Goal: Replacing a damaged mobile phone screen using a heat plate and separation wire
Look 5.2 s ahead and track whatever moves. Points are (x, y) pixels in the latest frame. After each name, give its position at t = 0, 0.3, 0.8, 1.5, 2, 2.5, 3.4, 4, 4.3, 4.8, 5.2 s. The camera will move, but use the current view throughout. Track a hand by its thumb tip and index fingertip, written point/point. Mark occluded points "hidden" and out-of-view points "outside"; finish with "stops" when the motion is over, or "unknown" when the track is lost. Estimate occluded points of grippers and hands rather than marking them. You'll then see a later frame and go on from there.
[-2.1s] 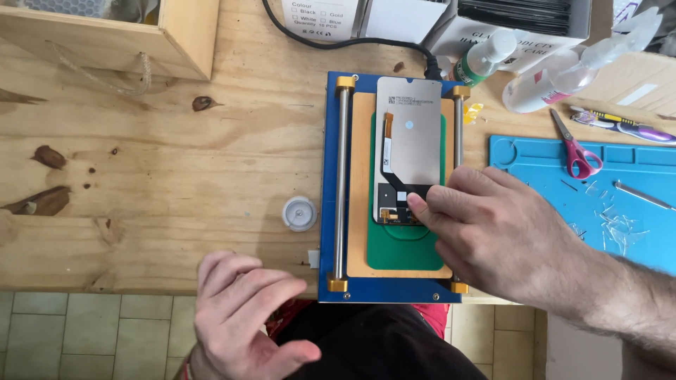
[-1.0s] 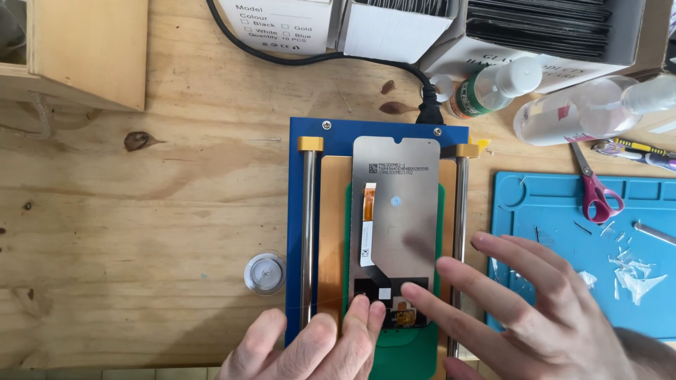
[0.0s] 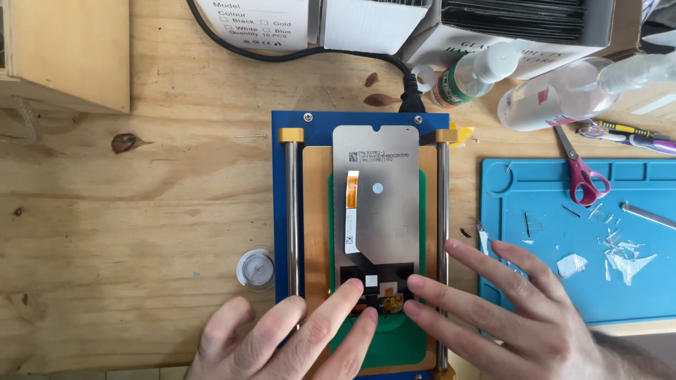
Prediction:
phone screen panel with flex cable: (375, 220) (376, 219) (378, 218) (381, 219) (382, 220) (380, 223) (378, 236) (381, 243) (386, 253) (386, 227) (390, 221)
thin separation wire: hidden hidden hidden hidden hidden hidden hidden hidden hidden (456, 283) (445, 270)
left hand: (362, 312)/(365, 307) (367, 309)/(372, 303) (355, 320)/(362, 318) (359, 317)/(366, 302) (350, 330)/(367, 307) outside/(365, 303) outside/(274, 349) outside outside outside/(406, 314) (404, 311)/(400, 315)
right hand: (461, 350)/(412, 305) (439, 377)/(405, 301) outside/(438, 310) outside/(410, 303) outside/(400, 303) outside/(396, 304) outside/(398, 313) outside/(398, 312) outside/(413, 302) (466, 271)/(450, 260) (449, 252)/(440, 242)

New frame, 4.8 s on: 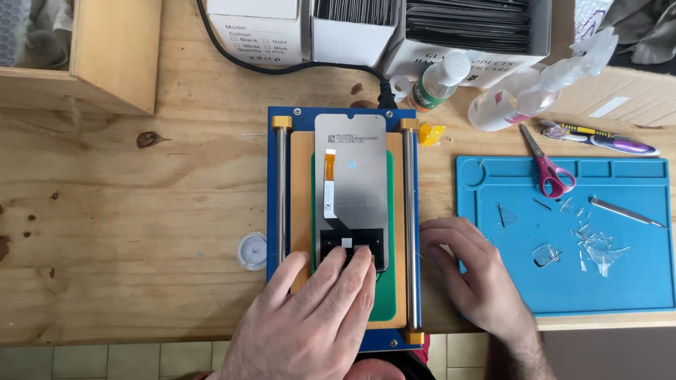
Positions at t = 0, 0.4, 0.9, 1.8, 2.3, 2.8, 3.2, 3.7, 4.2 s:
thin separation wire: (425, 260) (420, 253) (416, 264) (426, 304) (424, 320) (420, 328) (423, 323) (426, 323) (426, 329)
left hand: (409, 376)/(369, 270) (361, 256)/(362, 267) (376, 245)/(365, 255) (379, 257)/(368, 260) (378, 254)/(366, 265) (376, 253)/(365, 267) (379, 254)/(362, 269) (372, 262)/(376, 241) (371, 259)/(374, 240)
right hand: (433, 247)/(420, 239) (423, 238)/(414, 228) (434, 248)/(433, 250) (460, 340)/(434, 352) (455, 359)/outside (447, 365)/outside (451, 355)/outside (459, 361)/outside (458, 370)/outside

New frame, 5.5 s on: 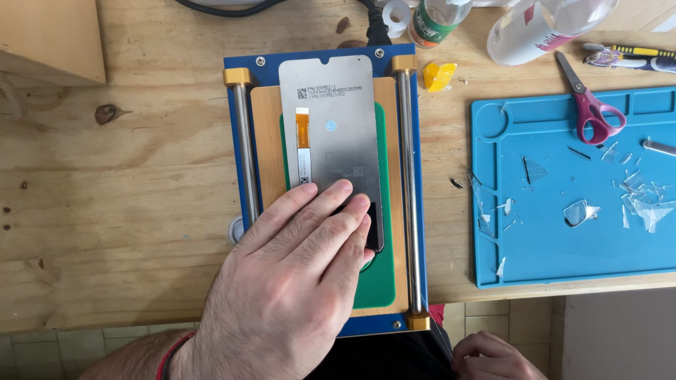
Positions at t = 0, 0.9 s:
left hand: (368, 238)/(366, 218) (322, 216)/(352, 208)
right hand: (453, 376)/outside (504, 262)/(513, 254)

